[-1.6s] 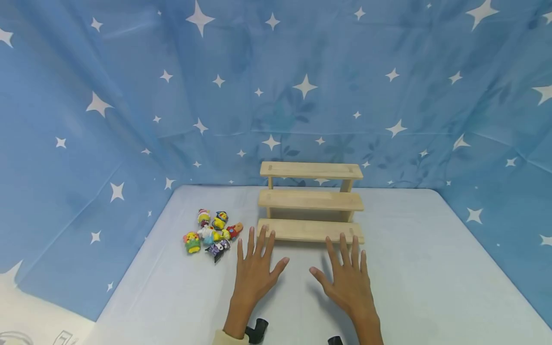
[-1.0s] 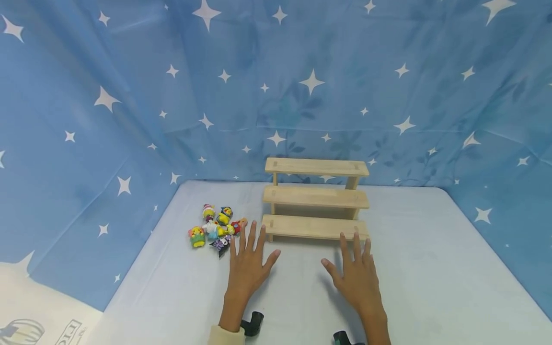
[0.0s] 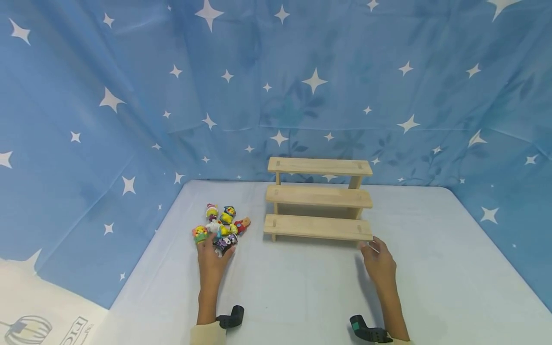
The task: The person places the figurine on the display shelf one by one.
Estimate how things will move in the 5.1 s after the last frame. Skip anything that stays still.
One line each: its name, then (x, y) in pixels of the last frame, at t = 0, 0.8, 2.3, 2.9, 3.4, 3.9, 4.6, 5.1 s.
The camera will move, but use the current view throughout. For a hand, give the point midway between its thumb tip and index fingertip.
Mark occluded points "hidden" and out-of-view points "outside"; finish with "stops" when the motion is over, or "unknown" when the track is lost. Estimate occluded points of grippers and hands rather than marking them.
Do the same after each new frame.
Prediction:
purple and black Kuromi figurine: (225, 243) (226, 242) (227, 238) (235, 228) (246, 223) (249, 221) (260, 211) (271, 206)
left hand: (227, 242) (228, 244) (231, 240) (237, 224) (245, 219) (246, 219) (264, 209) (276, 205)

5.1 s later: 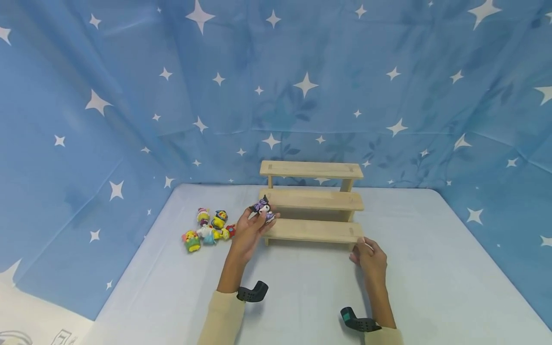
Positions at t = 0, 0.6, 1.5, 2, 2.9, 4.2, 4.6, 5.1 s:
purple and black Kuromi figurine: (264, 209) (283, 197) (327, 174) (338, 164) (341, 161) stops
left hand: (269, 209) (290, 202) (333, 177) (343, 166) stops

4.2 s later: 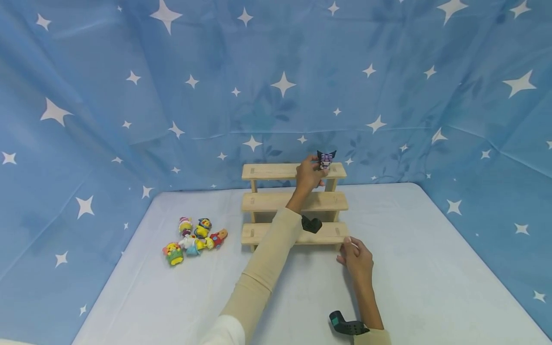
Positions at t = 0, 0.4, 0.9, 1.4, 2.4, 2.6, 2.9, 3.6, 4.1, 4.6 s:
left hand: (329, 163) (329, 162) (328, 163) (310, 172) (243, 235) (212, 239) (178, 247) (169, 252) (171, 250) (175, 249)

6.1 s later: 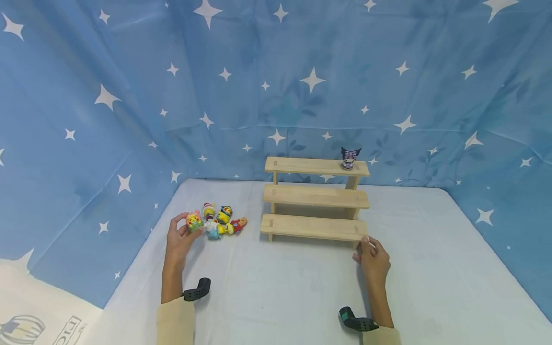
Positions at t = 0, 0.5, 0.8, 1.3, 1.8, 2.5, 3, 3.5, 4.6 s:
yellow figurine with pink hat and green outfit: (195, 222) (204, 216) (210, 211) (232, 198) (254, 179) (282, 163) (288, 159) (291, 158) (292, 155)
left hand: (197, 221) (207, 214) (214, 210) (237, 200) (258, 181) (288, 166) (294, 163) (296, 159) (297, 159)

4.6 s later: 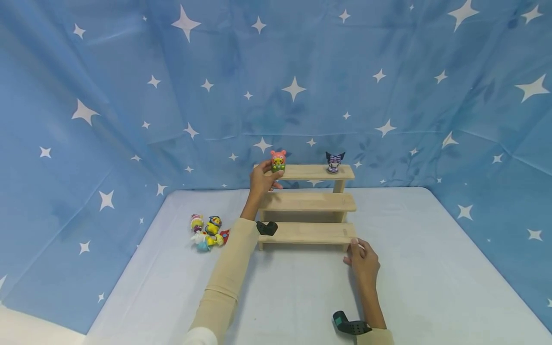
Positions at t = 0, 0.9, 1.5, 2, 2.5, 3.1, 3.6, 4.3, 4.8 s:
left hand: (283, 165) (283, 165) (283, 164) (283, 164) (283, 164) (277, 168) (246, 191) (233, 228) (217, 236)

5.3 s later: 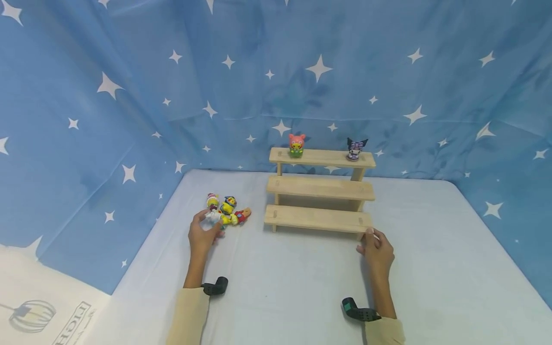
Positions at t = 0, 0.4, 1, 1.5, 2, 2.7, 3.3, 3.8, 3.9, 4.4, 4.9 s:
yellow figurine with white hat and light blue outfit: (212, 218) (212, 218) (213, 217) (213, 219) (207, 221) (204, 216) (211, 212) (216, 207) (219, 206) (236, 200) (253, 191)
left hand: (218, 216) (217, 216) (219, 214) (218, 215) (213, 214) (208, 208) (218, 208) (226, 205) (228, 205) (245, 201) (259, 191)

